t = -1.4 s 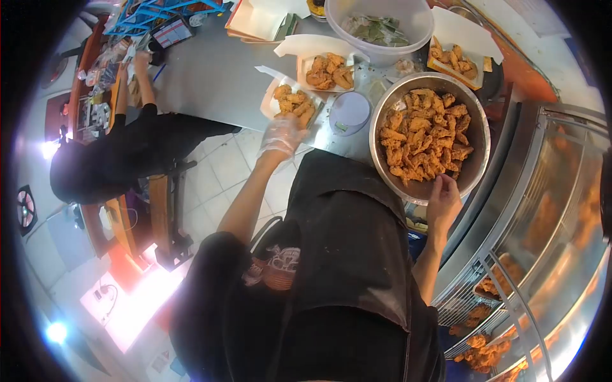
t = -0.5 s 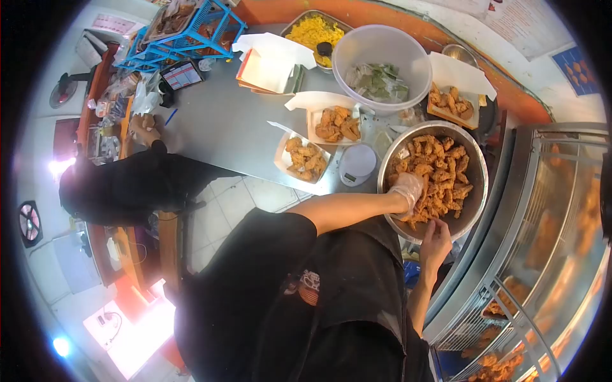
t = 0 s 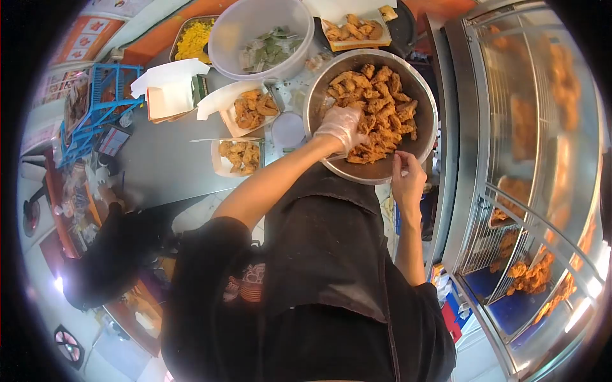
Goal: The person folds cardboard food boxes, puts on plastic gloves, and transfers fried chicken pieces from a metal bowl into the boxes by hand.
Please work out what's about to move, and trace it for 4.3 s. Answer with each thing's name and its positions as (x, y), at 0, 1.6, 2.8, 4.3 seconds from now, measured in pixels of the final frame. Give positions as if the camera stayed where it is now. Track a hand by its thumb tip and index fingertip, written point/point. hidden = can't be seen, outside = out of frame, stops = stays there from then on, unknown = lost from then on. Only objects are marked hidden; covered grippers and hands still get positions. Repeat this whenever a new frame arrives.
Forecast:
white and green cardboard food box: (172, 94) (172, 94) (161, 97) (193, 152)
fried chicken piece: hidden (339, 123) (162, 94) (211, 146)
left hand: (364, 139)/(352, 122) (331, 117)/(346, 110) (131, 116)/(133, 120) (389, 110)/(384, 105)
right hand: (397, 156)/(398, 153) (411, 159)/(411, 156) (351, 148)/(355, 146) (409, 178)/(411, 175)

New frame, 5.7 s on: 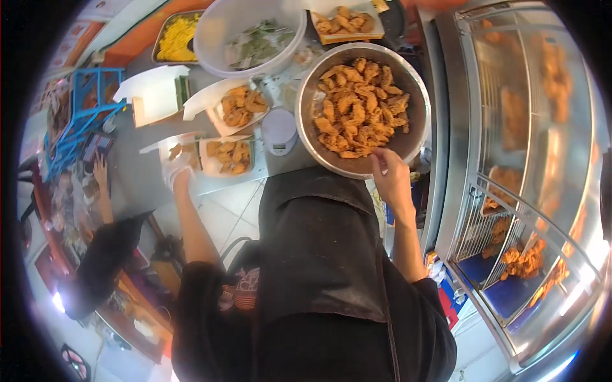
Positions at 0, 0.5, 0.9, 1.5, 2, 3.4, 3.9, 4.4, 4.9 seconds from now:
left hand: (187, 153)/(176, 153) (368, 117)/(370, 104) (400, 113)/(390, 93) (347, 61)/(351, 65) (362, 113)/(346, 112) (368, 138)/(357, 128) (377, 139)/(375, 135) (347, 136)/(339, 130) (356, 130)/(346, 132)
right hand: (375, 158)/(377, 154) (401, 175)/(402, 171) (410, 179)/(411, 176) (410, 168)/(410, 165) (404, 161)/(404, 157) (399, 164)/(399, 160) (414, 169)/(415, 165) (405, 160)/(404, 156) (386, 154)/(389, 149)

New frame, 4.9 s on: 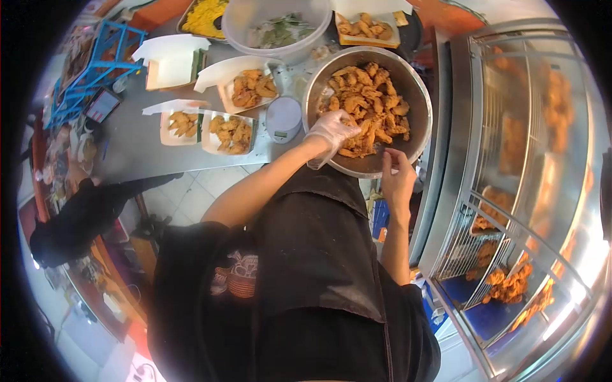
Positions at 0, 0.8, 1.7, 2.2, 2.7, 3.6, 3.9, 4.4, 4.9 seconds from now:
white and green cardboard food box: (181, 125) (181, 125) (179, 125) (181, 96) stops
white and green cardboard food box: (172, 65) (172, 65) (172, 65) (172, 65) (127, 99) (183, 137) stops
fried chicken piece: (350, 124) (351, 133) (181, 136) (180, 133) (180, 133) hidden hidden hidden hidden
left hand: (358, 129)/(349, 129) (352, 125)/(349, 122) (172, 134)/(175, 134) (146, 80)/(139, 88) (121, 130)/(118, 124) (169, 153)/(167, 156) (300, 134)/(301, 123) (363, 134)/(357, 132) (364, 140)/(364, 134)
right hand: (385, 153)/(389, 150) (363, 142)/(365, 138) (371, 158)/(378, 147) (374, 165)/(381, 160) (297, 149)/(304, 143) (261, 134)/(268, 133) (337, 168)/(340, 163) (382, 182)/(383, 175) (388, 171)/(388, 165)

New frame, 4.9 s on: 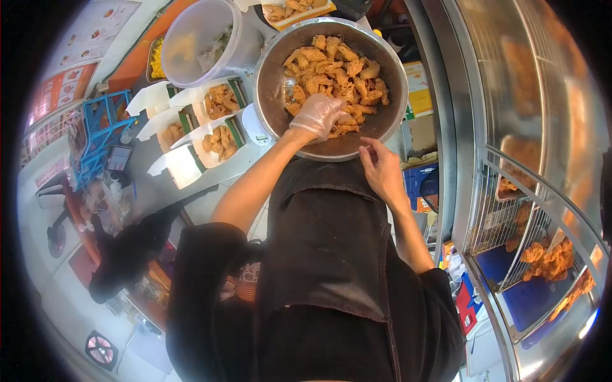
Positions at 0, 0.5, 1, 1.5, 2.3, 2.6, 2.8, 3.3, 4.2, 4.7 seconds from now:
fried chicken piece: hidden hidden (305, 91) (203, 177) (184, 170) stops
fried chicken piece: hidden hidden hidden hidden hidden hidden hidden (286, 88) (197, 160) (167, 192)
left hand: (340, 118)/(340, 111) (349, 87)/(352, 88) (291, 88)/(290, 75) (189, 184)/(188, 174) (179, 162)/(173, 161) (296, 121)/(303, 107) (317, 106)/(321, 106) (305, 95)/(295, 85) (354, 116)/(352, 111) (181, 179)/(183, 180)
right hand: (362, 148)/(364, 140) (377, 147)/(379, 140) (368, 142)/(370, 134) (318, 136)/(321, 127) (313, 159)/(318, 147) (330, 157)/(334, 145) (347, 153)/(349, 141) (372, 140)/(374, 129) (369, 137)/(372, 126) (362, 131)/(366, 119)

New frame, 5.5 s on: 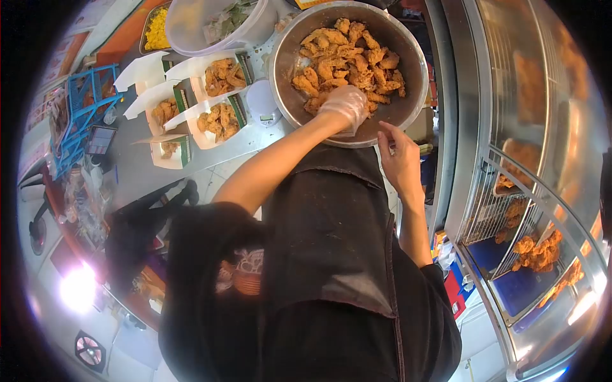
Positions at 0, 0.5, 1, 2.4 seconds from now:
fried chicken piece: hidden hidden (348, 112) (168, 146)
left hand: (363, 113)/(357, 104) (345, 114)/(337, 107) (347, 119)/(338, 109) (174, 149)/(162, 150)
right hand: (381, 135)/(384, 126) (398, 130)/(400, 119) (391, 127)/(393, 115) (367, 131)/(370, 120)

